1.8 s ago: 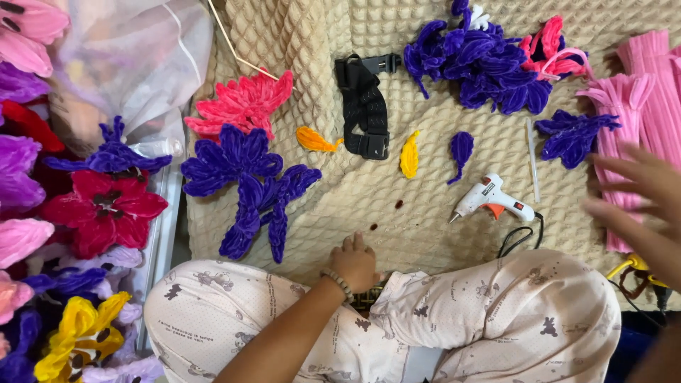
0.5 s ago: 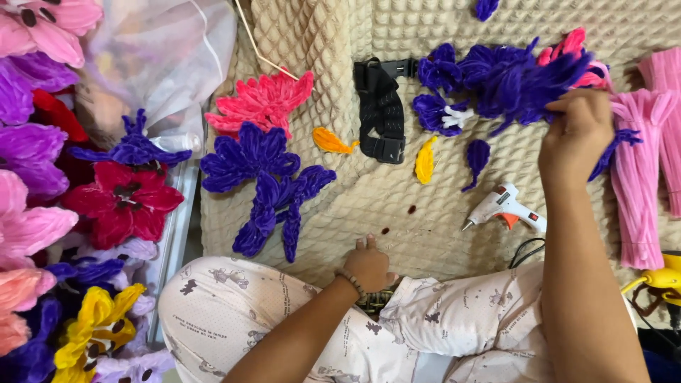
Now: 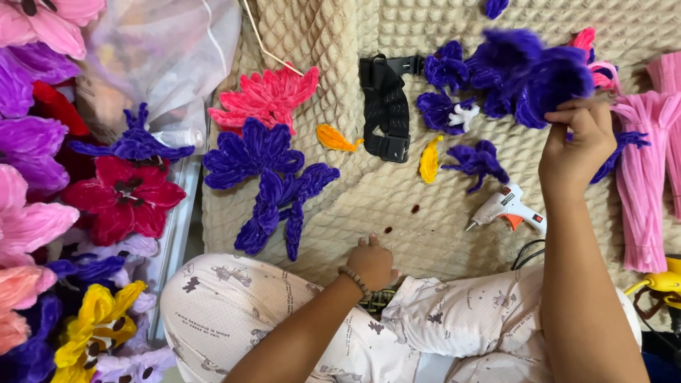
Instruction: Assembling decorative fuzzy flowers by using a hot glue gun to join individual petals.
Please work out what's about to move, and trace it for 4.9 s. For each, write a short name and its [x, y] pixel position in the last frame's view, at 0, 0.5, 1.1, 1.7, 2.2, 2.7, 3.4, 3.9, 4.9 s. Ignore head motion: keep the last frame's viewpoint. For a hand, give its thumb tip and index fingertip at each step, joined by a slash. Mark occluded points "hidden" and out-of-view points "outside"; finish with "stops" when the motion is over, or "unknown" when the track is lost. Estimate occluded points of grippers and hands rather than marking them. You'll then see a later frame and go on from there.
large purple fuzzy flower: [551, 83] [409, 196] [411, 197] [414, 196] [407, 204] [399, 208] [400, 196] [402, 198] [404, 182]
left hand: [400, 273]/[377, 272] [385, 195]/[393, 195] [405, 206]/[394, 184] [408, 203]/[399, 188] [397, 195]/[393, 192] [385, 194]/[385, 192] [387, 185]/[385, 193] [387, 190]/[385, 195] [383, 188]/[384, 182]
right hand: [566, 118]/[550, 115] [476, 195]/[479, 214] [408, 199]/[415, 186] [402, 195]/[415, 183] [398, 199]/[410, 187] [391, 202]/[399, 191] [394, 200]/[397, 183] [392, 198]/[399, 179] [407, 191]/[401, 192]

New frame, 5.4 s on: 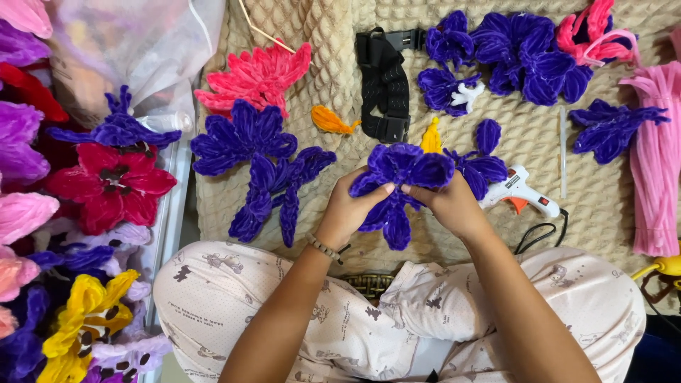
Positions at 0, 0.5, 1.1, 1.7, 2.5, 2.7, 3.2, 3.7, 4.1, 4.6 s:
large purple fuzzy flower: [397, 184] [407, 177] [398, 194] [245, 111] [250, 115] stops
purple three-petal cluster: [479, 170] [479, 170] [479, 170] [479, 170] [469, 176] [450, 185] [390, 183] [378, 189] [374, 183] [370, 182]
left hand: [397, 187]/[390, 175] [379, 173]/[387, 154] [392, 177]/[395, 174] [195, 97]/[192, 94] [398, 215]/[408, 205] [417, 234]/[419, 173] [394, 179]/[395, 181] [399, 183]/[396, 183] [393, 178]/[385, 181] [394, 174]/[380, 178]
right hand: [400, 185]/[403, 181] [409, 189]/[407, 177] [403, 197]/[406, 190] [433, 160]/[420, 161] [481, 174]/[497, 161] [467, 179]/[467, 173] [426, 181]/[420, 174] [408, 185]/[399, 197] [381, 199]/[375, 200] [383, 200]/[389, 207]

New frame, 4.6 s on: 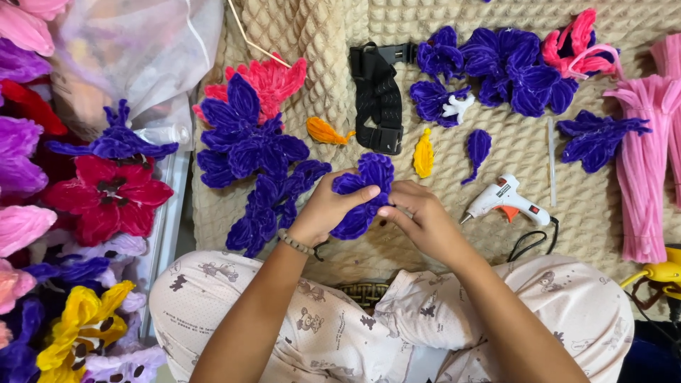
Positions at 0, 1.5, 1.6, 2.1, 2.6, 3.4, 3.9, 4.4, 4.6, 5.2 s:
purple three-petal cluster: [364, 195] [365, 195] [363, 193] [361, 192] [367, 195] [368, 192] [356, 182] [371, 203] [368, 189] [386, 194]
purple three-petal cluster: [434, 101] [434, 101] [434, 101] [434, 101] [434, 101] [453, 77] [383, 139] [395, 195] [419, 184] [442, 172]
cupped purple petal cluster: [537, 90] [537, 90] [537, 90] [513, 95] [497, 102] stops
white pipe-cleaner stamen: [458, 106] [458, 106] [458, 106] [458, 106] [458, 106] [484, 97] [471, 118] stops
left hand: [387, 187]/[374, 191] [384, 185]/[379, 194] [383, 181]/[374, 189] [374, 182]/[382, 184] [396, 185]/[383, 190] [397, 180]/[384, 186] [370, 165]/[358, 155] [387, 201]/[383, 175] [380, 179]/[379, 172] [394, 195]/[387, 168]
right hand: [377, 211]/[384, 218] [393, 205]/[390, 210] [415, 181]/[408, 176] [520, 115]/[518, 107] [470, 119]/[471, 102] [479, 103]/[464, 108] [406, 182]/[396, 168] [398, 222]/[398, 215] [420, 200]/[420, 203] [413, 174]/[420, 172]

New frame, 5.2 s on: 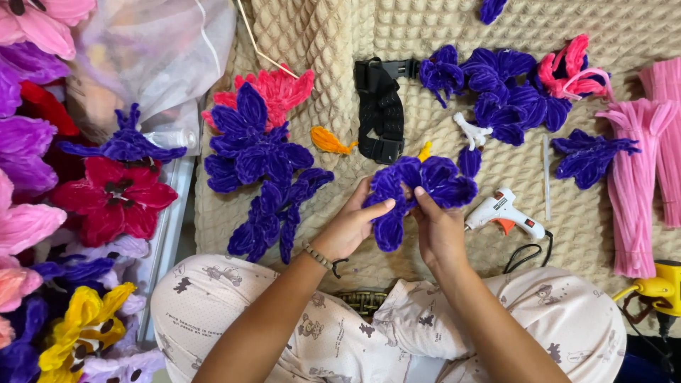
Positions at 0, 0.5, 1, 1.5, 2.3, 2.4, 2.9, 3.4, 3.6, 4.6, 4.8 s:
purple three-petal cluster: [388, 202] [361, 195] [364, 204] [379, 208] [384, 212] [384, 213] [383, 212] stops
purple three-petal cluster: [444, 182] [410, 186] [412, 197] stops
white hot glue gun: [500, 210] [500, 210] [495, 209] [492, 179] [443, 163] [442, 163] [443, 163] [448, 162] [449, 162] [451, 164] [454, 164]
left hand: [397, 203]/[390, 177] [359, 177]/[358, 172] [370, 192]/[365, 193] [384, 200]/[379, 190] [390, 208]/[384, 193] [389, 208]/[383, 193] [389, 207]/[383, 193] [389, 206]/[384, 191] [388, 205]/[384, 190] [388, 205]/[383, 189] [385, 199]/[380, 187]
right hand: [416, 183]/[423, 181] [403, 199]/[412, 199] [515, 225]/[517, 223] [487, 226]/[500, 209] [443, 199]/[464, 178] [444, 198]/[463, 178] [448, 194]/[463, 174] [460, 190]/[469, 173] [461, 189]/[470, 172] [463, 189]/[475, 177] [465, 190]/[482, 196]

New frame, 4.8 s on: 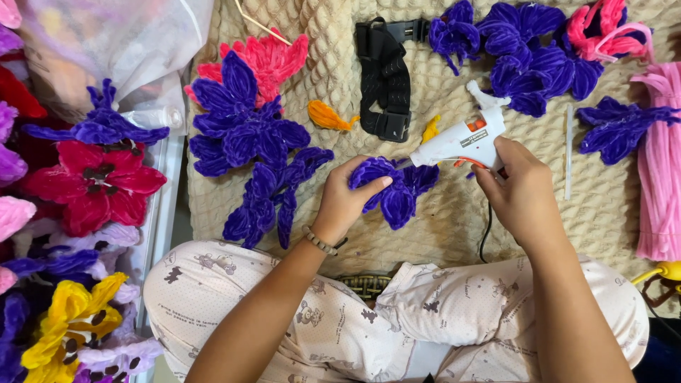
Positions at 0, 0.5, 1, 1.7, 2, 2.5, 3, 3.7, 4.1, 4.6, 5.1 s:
purple three-petal cluster: [384, 189] [370, 208] [371, 204] [392, 209] [393, 207] [394, 208] [390, 208] [382, 208] [381, 204] stops
purple three-petal cluster: [421, 177] [421, 177] [411, 173] [443, 175] [440, 170] [436, 170] [432, 170] [428, 176] [428, 175] [428, 173] [421, 177]
white hot glue gun: [467, 139] [519, 160] stops
left hand: [390, 180]/[384, 166] [379, 203]/[373, 197] [380, 198]/[377, 190] [407, 199]/[402, 188] [407, 198]/[400, 192] [404, 199]/[399, 194] [400, 200]/[393, 197] [400, 190]/[397, 181] [398, 184]/[397, 174] [393, 180]/[394, 176] [393, 181]/[391, 177]
right hand: [479, 168]/[497, 175] [456, 172]/[466, 177] [404, 186]/[413, 195] [422, 177]/[419, 182] [417, 177]/[425, 197] [414, 177]/[409, 183] [401, 179]/[401, 181] [395, 185]/[401, 177] [394, 181]/[401, 175] [393, 186]/[401, 172] [392, 192]/[393, 179]

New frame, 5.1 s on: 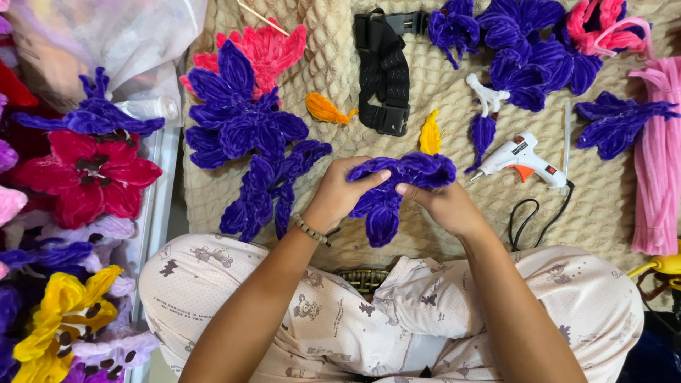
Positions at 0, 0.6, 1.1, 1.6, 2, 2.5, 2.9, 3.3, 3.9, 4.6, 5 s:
purple three-petal cluster: [377, 198] [370, 197] [369, 193] [364, 186] [363, 185] [377, 195] [376, 194] [375, 192] [378, 195] [374, 188] [380, 196]
purple three-petal cluster: [422, 170] [418, 175] [403, 168] [405, 158] [395, 164] [415, 164] [406, 164] [413, 159] [417, 157] [412, 155] [423, 162]
left hand: [393, 175]/[392, 171] [389, 173]/[387, 167] [381, 167]/[381, 165] [373, 161]/[369, 163] [363, 163]/[359, 165] [379, 174]/[372, 177] [375, 172]/[370, 177] [376, 166]/[370, 175] [382, 172]/[375, 177] [376, 165]/[372, 168] [389, 175]/[383, 177]
right hand: [392, 187]/[393, 174] [389, 193]/[385, 172] [388, 197]/[374, 186] [399, 181]/[395, 168] [392, 200]/[392, 207] [391, 180]/[401, 173] [422, 163]/[416, 170] [611, 125]/[578, 148] [412, 172]/[411, 170] [372, 272]/[381, 284] [416, 177]/[411, 170]

